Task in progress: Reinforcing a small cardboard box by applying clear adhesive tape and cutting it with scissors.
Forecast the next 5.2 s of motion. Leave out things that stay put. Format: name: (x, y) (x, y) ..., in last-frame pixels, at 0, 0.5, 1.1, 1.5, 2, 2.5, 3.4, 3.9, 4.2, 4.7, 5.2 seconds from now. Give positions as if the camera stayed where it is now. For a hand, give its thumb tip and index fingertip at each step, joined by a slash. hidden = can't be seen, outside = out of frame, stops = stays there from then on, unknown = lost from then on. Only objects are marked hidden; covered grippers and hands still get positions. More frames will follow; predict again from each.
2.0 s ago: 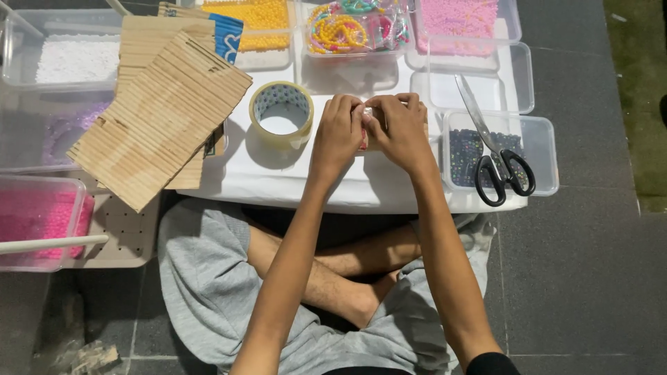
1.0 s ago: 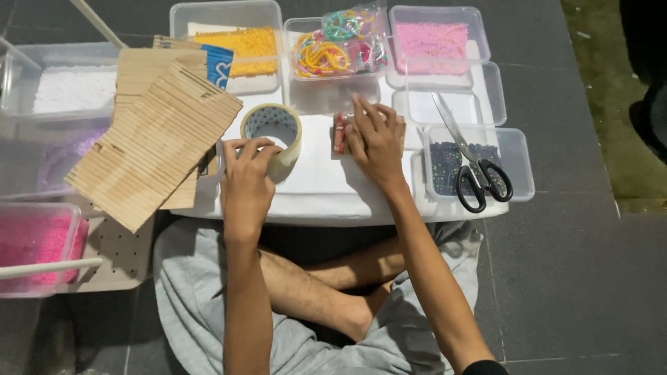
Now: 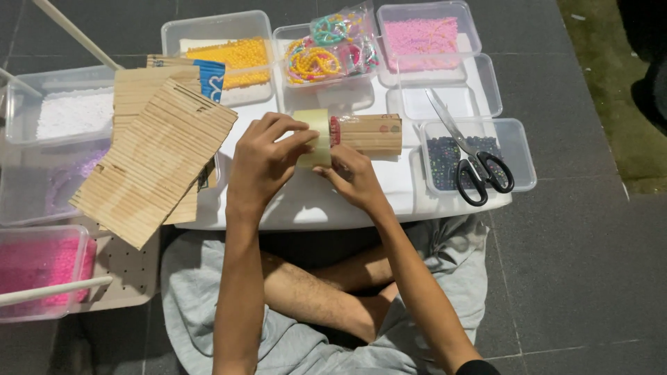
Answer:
left hand: (311, 146)/(317, 138) (303, 131)/(318, 130) (306, 135)/(313, 137) (315, 150)/(315, 147) (317, 167)/(309, 129) (303, 152)/(305, 160) (316, 179)/(335, 152) (306, 166)/(340, 146) (325, 162)/(312, 118) (307, 151)/(318, 146) (311, 150)/(335, 128)
right hand: (314, 168)/(319, 164) (308, 170)/(325, 171) (310, 170)/(317, 167) (321, 172)/(320, 169) (330, 170)/(326, 169) (320, 174)/(316, 168) (325, 176)/(318, 168) stops

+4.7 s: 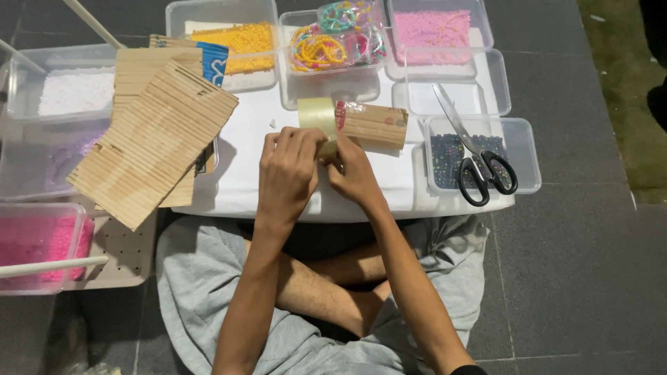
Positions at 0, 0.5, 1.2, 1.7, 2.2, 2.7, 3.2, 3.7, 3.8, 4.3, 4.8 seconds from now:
roll of clear tape: (317, 125) (315, 121) (316, 120) (317, 123) (317, 123) (320, 124) (319, 122) (319, 123) (320, 121) (321, 122) (332, 123)
left hand: (315, 143)/(327, 138) (319, 142)/(345, 121) (326, 155)/(348, 137) (323, 151)/(326, 146) (324, 144)/(330, 148) (326, 143)/(311, 107) (313, 148)/(326, 139) (315, 151)/(335, 132) (321, 158)/(338, 141) (328, 126)/(343, 120) (322, 124)/(328, 137)

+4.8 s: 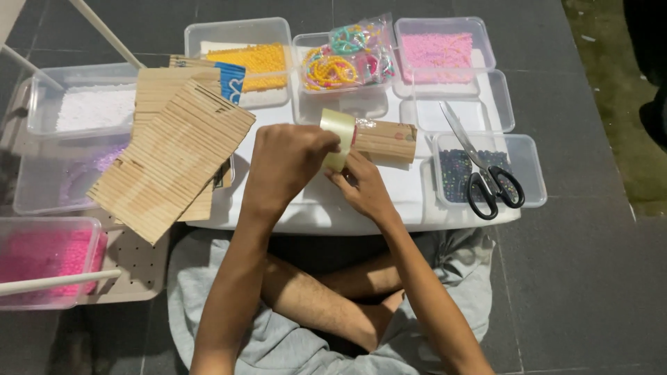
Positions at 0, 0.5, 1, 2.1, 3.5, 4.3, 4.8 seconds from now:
roll of clear tape: (336, 139) (326, 147) (327, 147) (333, 156) (326, 143) (277, 132) (271, 140)
black-handled scissors: (483, 168) (476, 167) (483, 163) (424, 162) (442, 155) (469, 162) (463, 165)
left hand: (326, 139)/(331, 151) (329, 123)/(335, 122) (315, 131)/(337, 111) (325, 134)/(344, 124) (282, 142)/(289, 103) (332, 161)/(303, 120) (378, 180)/(350, 173)
right hand: (327, 172)/(330, 167) (463, 190)/(478, 177) (492, 191)/(476, 162) (433, 222)/(440, 156) (430, 179)/(453, 151) (463, 194)/(484, 168) (376, 168)/(374, 170)

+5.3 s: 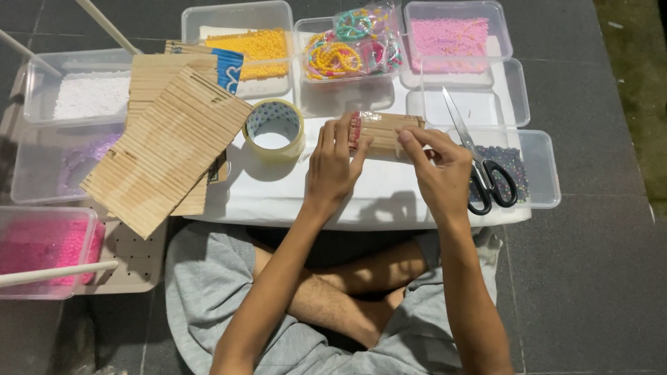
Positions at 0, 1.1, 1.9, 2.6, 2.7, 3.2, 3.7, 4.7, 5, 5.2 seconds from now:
roll of clear tape: (274, 130) (274, 130) (274, 130) (274, 130) (274, 130) (274, 130) (277, 125) (318, 140) (313, 141) (309, 145)
left hand: (369, 138)/(352, 112) (374, 145)/(356, 105) (374, 145)/(356, 109) (369, 146)/(357, 117) (368, 147)/(356, 119) (345, 166)/(361, 137) (290, 153)/(297, 112) (329, 137)/(322, 136) (321, 108)/(307, 117) (314, 77)/(308, 80)
right hand: (401, 135)/(400, 127) (366, 133)/(369, 123) (374, 127)/(374, 116) (362, 146)/(357, 126) (362, 145)/(359, 126) (355, 156)/(360, 148) (366, 178)/(350, 184) (318, 169)/(327, 165) (318, 172)/(325, 165) (323, 180)/(323, 166)

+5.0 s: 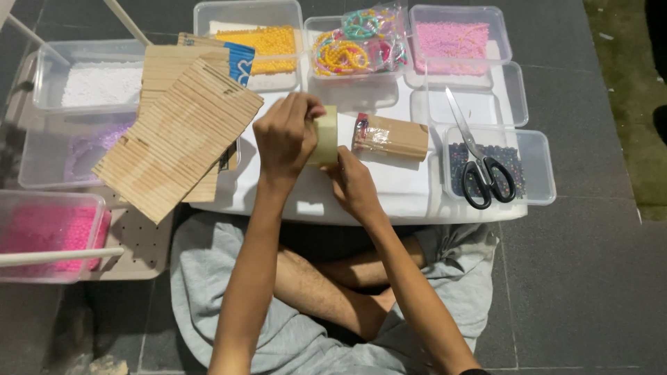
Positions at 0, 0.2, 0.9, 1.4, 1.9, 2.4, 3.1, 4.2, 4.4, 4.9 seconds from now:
roll of clear tape: (322, 135) (318, 139) (328, 125) (335, 121) (334, 129) (332, 131) (331, 136) (325, 110) (327, 107) (295, 119)
black-handled scissors: (477, 156) (477, 156) (477, 156) (479, 159) (463, 147) (422, 138) (414, 138) (458, 123) (468, 162) (481, 168)
left hand: (330, 104)/(316, 113) (323, 74)/(317, 77) (341, 86)/(338, 88) (335, 87)/(341, 78) (343, 93)/(345, 89) (344, 92)/(346, 96) (347, 95)/(344, 99) (287, 113)/(289, 88) (305, 111)/(301, 66) (347, 153)/(323, 97)
right hand: (323, 168)/(329, 161) (326, 176)/(328, 162) (385, 180)/(383, 168) (472, 193)/(496, 166) (445, 207)/(469, 146) (420, 190)/(433, 127) (410, 190)/(423, 133) (446, 157)/(470, 123) (458, 197)/(490, 165) (471, 198)/(501, 168)

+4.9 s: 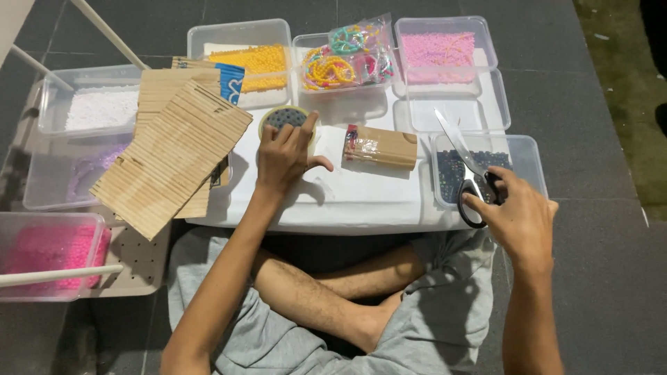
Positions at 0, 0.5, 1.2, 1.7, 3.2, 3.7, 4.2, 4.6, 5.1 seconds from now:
left hand: (338, 163)/(312, 110) (346, 165)/(344, 168) (372, 188)/(353, 175) (371, 198)/(356, 177) (350, 165)/(350, 153) (352, 163)/(351, 153) (356, 165)/(346, 140) (357, 169)/(351, 158) (347, 170)/(350, 154)
right hand: (463, 202)/(492, 170) (458, 184)/(468, 162) (372, 182)/(370, 166) (379, 188)/(376, 175) (352, 146)/(352, 126) (358, 144)/(360, 139) (351, 141)/(350, 134) (353, 161)/(351, 158) (357, 174)/(351, 163)

